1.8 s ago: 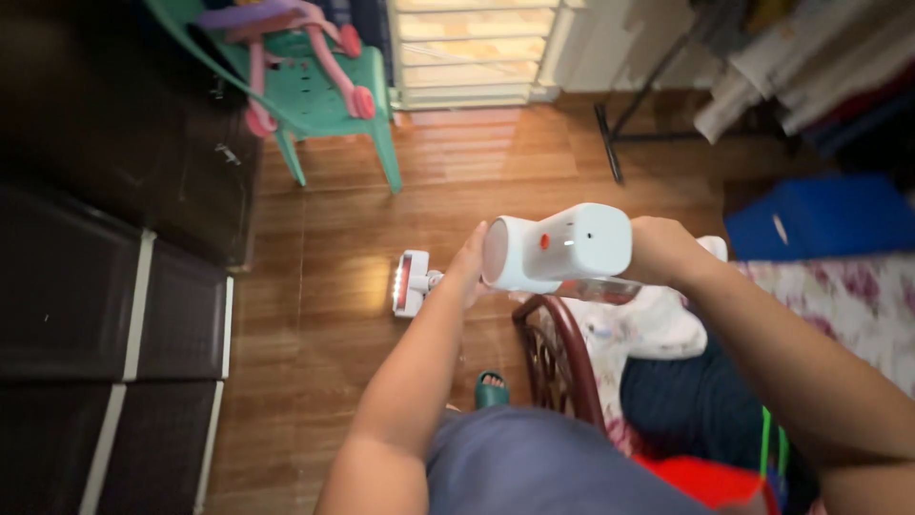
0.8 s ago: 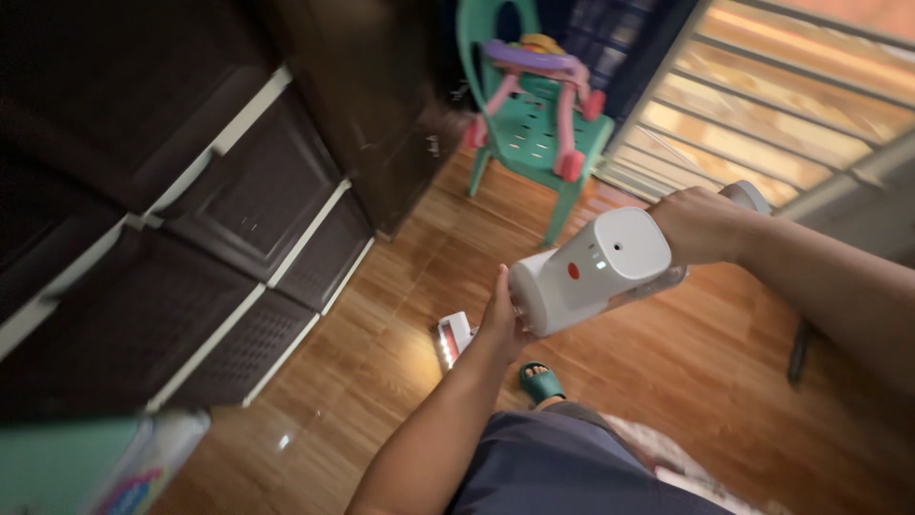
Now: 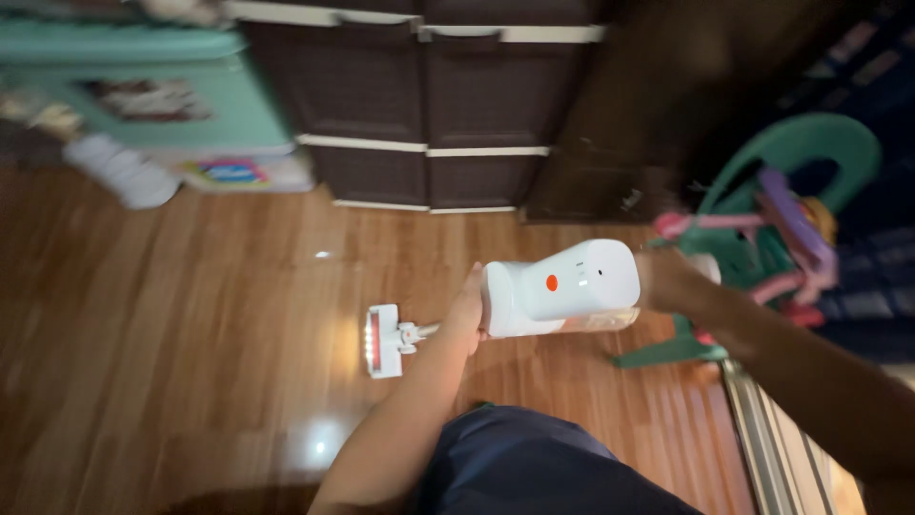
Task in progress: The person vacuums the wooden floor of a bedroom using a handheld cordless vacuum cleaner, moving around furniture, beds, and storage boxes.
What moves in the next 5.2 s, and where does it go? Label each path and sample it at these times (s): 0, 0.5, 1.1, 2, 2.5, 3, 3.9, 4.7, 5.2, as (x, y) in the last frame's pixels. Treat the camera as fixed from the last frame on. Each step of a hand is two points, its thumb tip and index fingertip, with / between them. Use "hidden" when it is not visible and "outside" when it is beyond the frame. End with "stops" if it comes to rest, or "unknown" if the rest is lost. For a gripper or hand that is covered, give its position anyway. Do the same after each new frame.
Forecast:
white cordless stick vacuum: (540, 295) (369, 311) (151, 285) outside outside outside outside outside outside
left hand: (476, 265)/(497, 281) (299, 286)/(321, 297) (100, 280)/(138, 281) outside outside outside outside outside outside
right hand: (614, 298)/(616, 276) (413, 331)/(424, 301) (167, 298)/(163, 273) outside outside outside outside outside outside

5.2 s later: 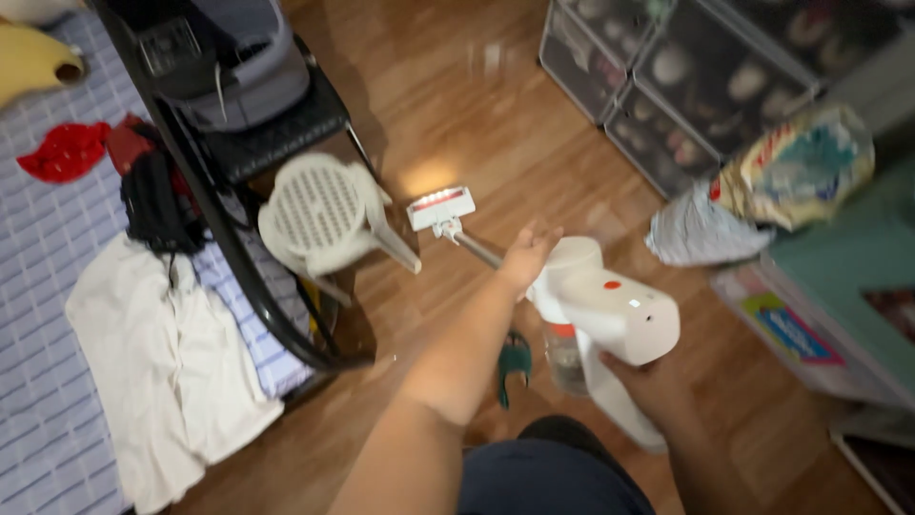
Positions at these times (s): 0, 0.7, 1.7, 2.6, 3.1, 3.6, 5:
white cordless stick vacuum: (586, 292) (502, 133) outside outside outside outside outside
left hand: (558, 227)/(534, 219) (476, 86)/(467, 98) outside outside outside outside outside
right hand: (602, 352)/(615, 314) (511, 169)/(525, 156) outside outside outside outside outside

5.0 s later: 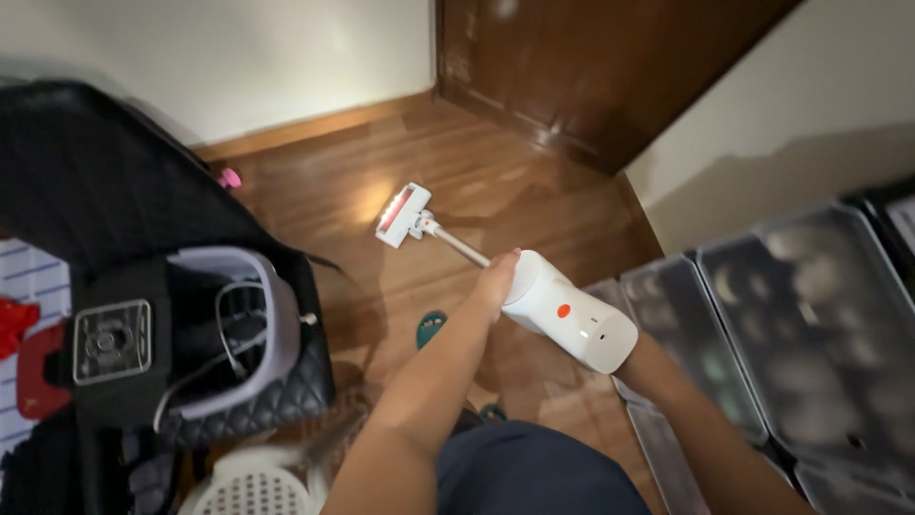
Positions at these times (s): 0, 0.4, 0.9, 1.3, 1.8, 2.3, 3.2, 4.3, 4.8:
white cordless stick vacuum: (550, 303) (575, 404) outside outside outside outside outside outside outside
left hand: (513, 251)/(521, 258) (553, 342)/(560, 351) (573, 502)/(584, 486) outside outside outside outside outside outside
right hand: (598, 347)/(599, 329) (617, 471)/(620, 446) outside outside outside outside outside outside outside

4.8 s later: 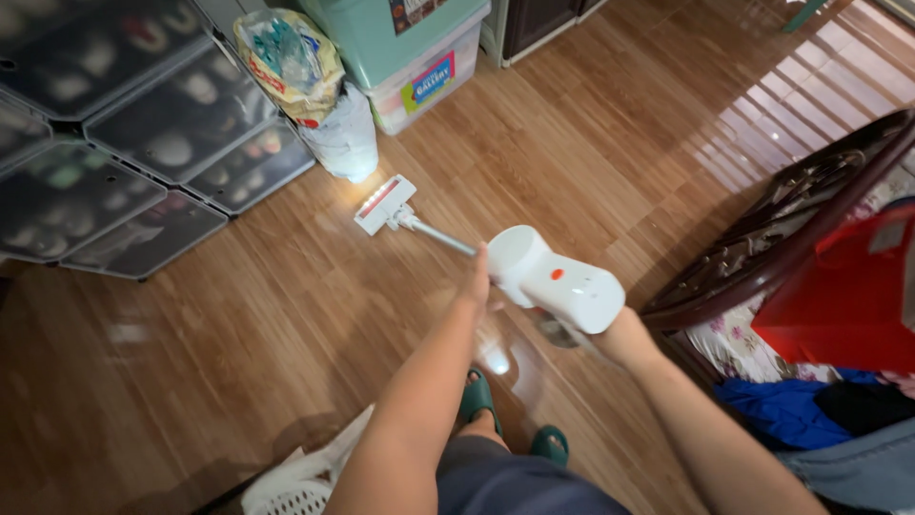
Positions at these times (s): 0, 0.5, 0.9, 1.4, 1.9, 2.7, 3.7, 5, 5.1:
white cordless stick vacuum: (538, 278) (736, 441) (673, 406) (552, 264) (586, 184) (556, 96) (335, 141) (37, 304) outside
left hand: (484, 247)/(497, 253) (668, 378)/(677, 386) (627, 335)/(639, 351) (510, 211)/(525, 230) (529, 144)/(537, 163) (496, 83)/(518, 93) (268, 145)/(294, 157) outside/(12, 323) outside
right hand: (566, 321)/(570, 297) outside/(787, 483) (707, 489)/(711, 450) (578, 319)/(586, 296) (632, 229)/(624, 199) (607, 73)/(602, 76) (386, 116)/(375, 105) (65, 276)/(67, 266) (17, 298)/(19, 289)

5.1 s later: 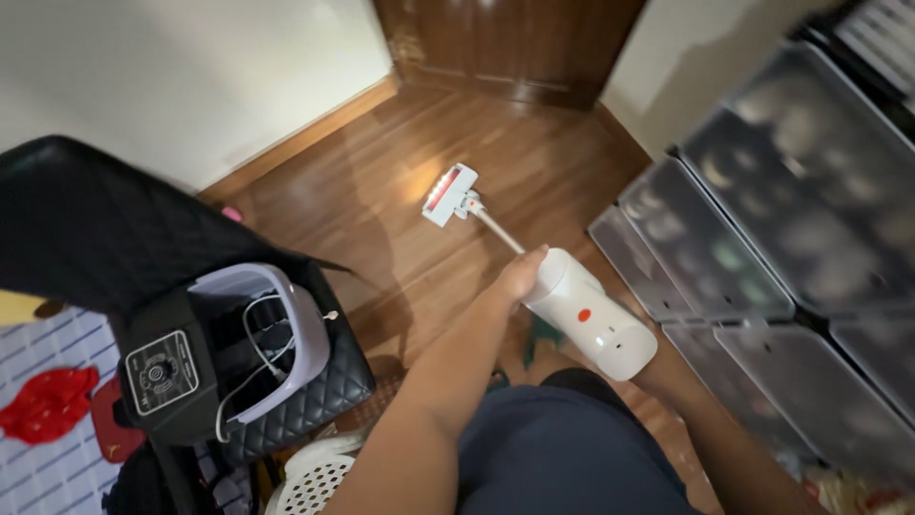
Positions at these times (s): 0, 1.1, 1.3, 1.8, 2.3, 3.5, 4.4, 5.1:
white cordless stick vacuum: (572, 300) (443, 129) (414, 134) (476, 137) (642, 236) (476, 163) (669, 507) outside
left hand: (544, 246)/(553, 259) (391, 111)/(409, 123) (364, 118)/(383, 129) (431, 112)/(431, 126) (602, 184)/(608, 199) (456, 116)/(454, 128) (645, 432)/(646, 442) (637, 478)/(629, 488)
right hand: (607, 348)/(612, 323) (493, 122)/(492, 124) (465, 128)/(461, 124) (519, 137)/(519, 135) (683, 265)/(679, 256) (482, 195)/(486, 192) outside/(687, 504) outside

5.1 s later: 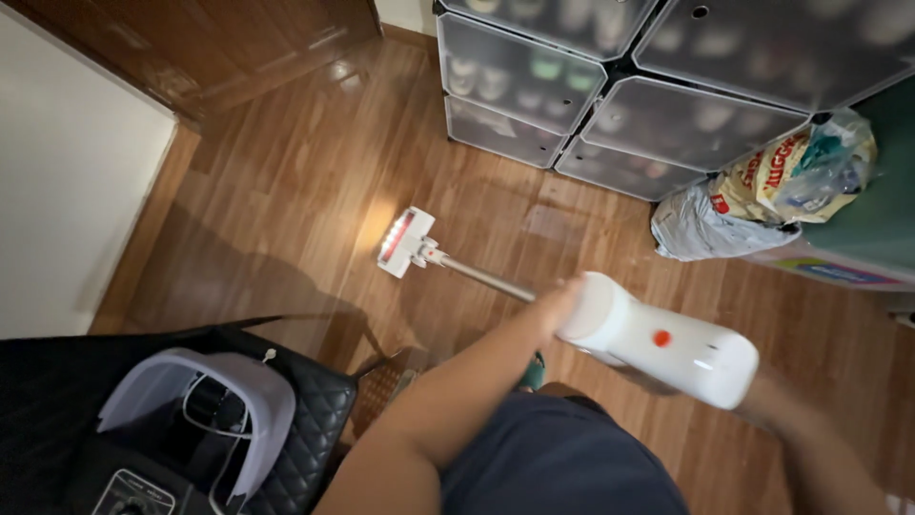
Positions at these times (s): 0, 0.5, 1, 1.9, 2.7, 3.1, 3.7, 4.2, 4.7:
white cordless stick vacuum: (631, 330) (629, 329) (895, 443) (810, 439) outside outside outside outside outside
left hand: (581, 273)/(586, 286) (585, 275)/(582, 283) (834, 370)/(823, 370) (748, 370)/(745, 374) outside outside outside/(893, 453) outside outside
right hand: (705, 377)/(696, 360) (679, 364)/(672, 347) outside (896, 502)/(878, 459) outside outside outside outside outside

